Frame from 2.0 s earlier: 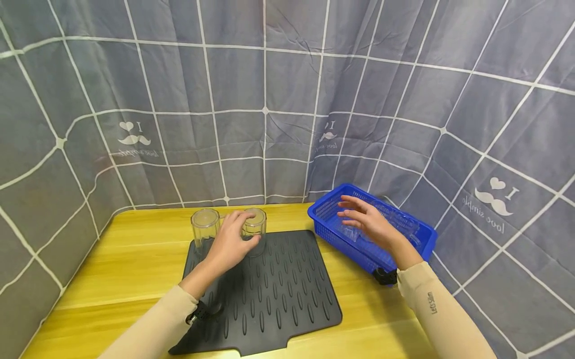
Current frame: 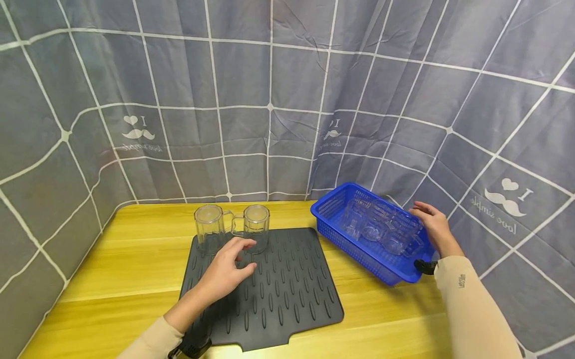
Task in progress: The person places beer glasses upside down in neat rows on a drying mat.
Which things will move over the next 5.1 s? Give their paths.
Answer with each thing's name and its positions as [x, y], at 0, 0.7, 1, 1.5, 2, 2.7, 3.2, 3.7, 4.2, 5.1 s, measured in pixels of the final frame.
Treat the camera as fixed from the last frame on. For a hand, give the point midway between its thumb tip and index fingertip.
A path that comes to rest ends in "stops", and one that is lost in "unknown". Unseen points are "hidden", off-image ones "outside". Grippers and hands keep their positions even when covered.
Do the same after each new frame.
clear glass beer mug: [402, 234] [403, 236] [403, 236] [404, 236] [408, 229] [406, 211] [389, 203] [368, 205] [345, 214] [306, 236]
left hand: [254, 254] [252, 255] [252, 256] [253, 259] [258, 262] [258, 263] [260, 264] [262, 261] [266, 258] [279, 244]
right hand: [408, 205] [401, 217] [401, 218] [405, 217] [413, 208] [415, 190] [404, 183] [384, 187] [365, 197] [325, 218]

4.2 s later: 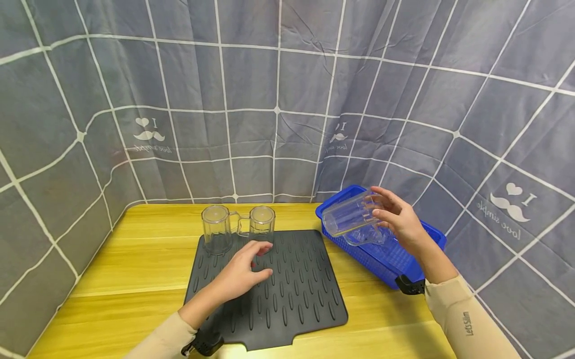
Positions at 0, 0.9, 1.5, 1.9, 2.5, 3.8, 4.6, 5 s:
clear glass beer mug: [349, 214] [310, 236] [305, 237] [305, 235] [299, 227] stops
left hand: [271, 257] [284, 244] [283, 239] [283, 235] [290, 220] [302, 212] stops
right hand: [370, 199] [329, 219] [323, 223] [324, 224] [338, 213] [348, 213] [351, 215] [351, 219]

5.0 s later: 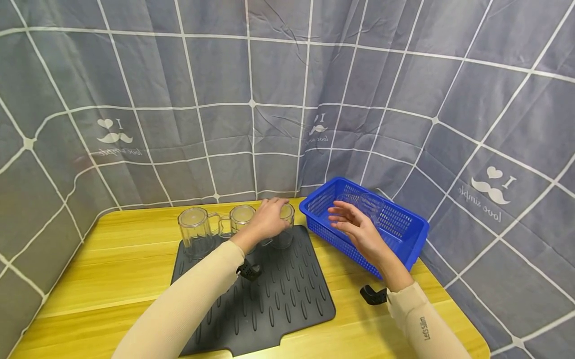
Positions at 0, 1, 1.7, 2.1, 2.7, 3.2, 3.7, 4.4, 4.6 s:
left hand: [286, 211] [287, 210] [280, 221] [274, 235] [259, 250] [251, 256] [245, 258] stops
right hand: [333, 213] [340, 209] [352, 192] [357, 186] [365, 183] [369, 188] [373, 191] [369, 199] [370, 202]

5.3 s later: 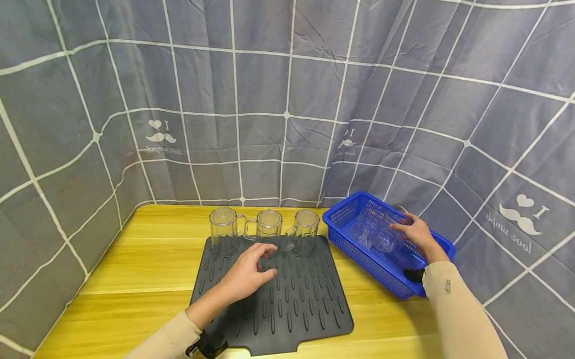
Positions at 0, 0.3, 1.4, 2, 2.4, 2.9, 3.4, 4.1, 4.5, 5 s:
clear glass beer mug: [390, 233] [393, 231] [413, 207] [397, 198] [378, 205] [352, 217] [328, 233] [297, 247] [287, 252] [277, 259]
left hand: [275, 260] [275, 260] [278, 261] [279, 263] [279, 261] [280, 260] [280, 256] [274, 250] [267, 252] [257, 253]
right hand: [396, 219] [401, 217] [423, 192] [413, 187] [401, 192] [376, 204] [348, 221] [317, 238] [307, 244] [298, 253]

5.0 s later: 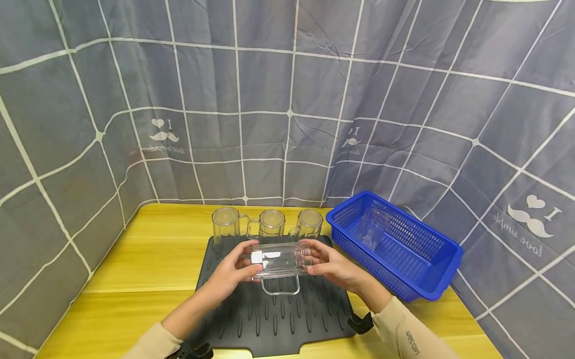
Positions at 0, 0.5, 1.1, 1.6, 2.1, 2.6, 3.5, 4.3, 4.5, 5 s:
clear glass beer mug: [279, 260] [268, 266] [242, 258] [232, 256] [228, 259] [226, 259] [216, 260] stops
left hand: [259, 254] [248, 255] [234, 249] [224, 246] [221, 250] [222, 247] [223, 242] [239, 248] [243, 251] [248, 253]
right hand: [300, 254] [304, 254] [311, 258] [314, 259] [315, 261] [314, 260] [317, 256] [340, 231] [348, 223] [363, 212]

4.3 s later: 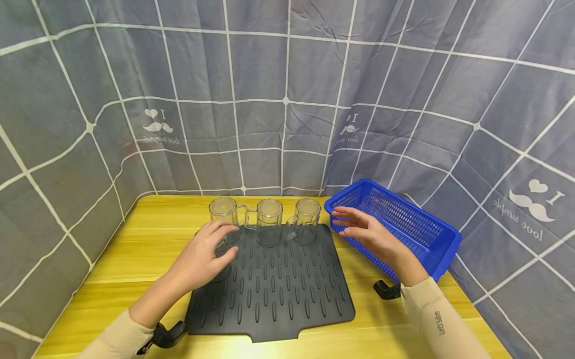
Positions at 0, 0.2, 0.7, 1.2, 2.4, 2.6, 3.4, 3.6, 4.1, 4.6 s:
left hand: [235, 240] [239, 242] [245, 244] [252, 248] [273, 263] [273, 264] [272, 265] [272, 265] [269, 265] [267, 265]
right hand: [337, 220] [345, 213] [361, 201] [372, 194] [382, 197] [379, 200] [373, 206] [373, 207] [373, 206] [379, 199]

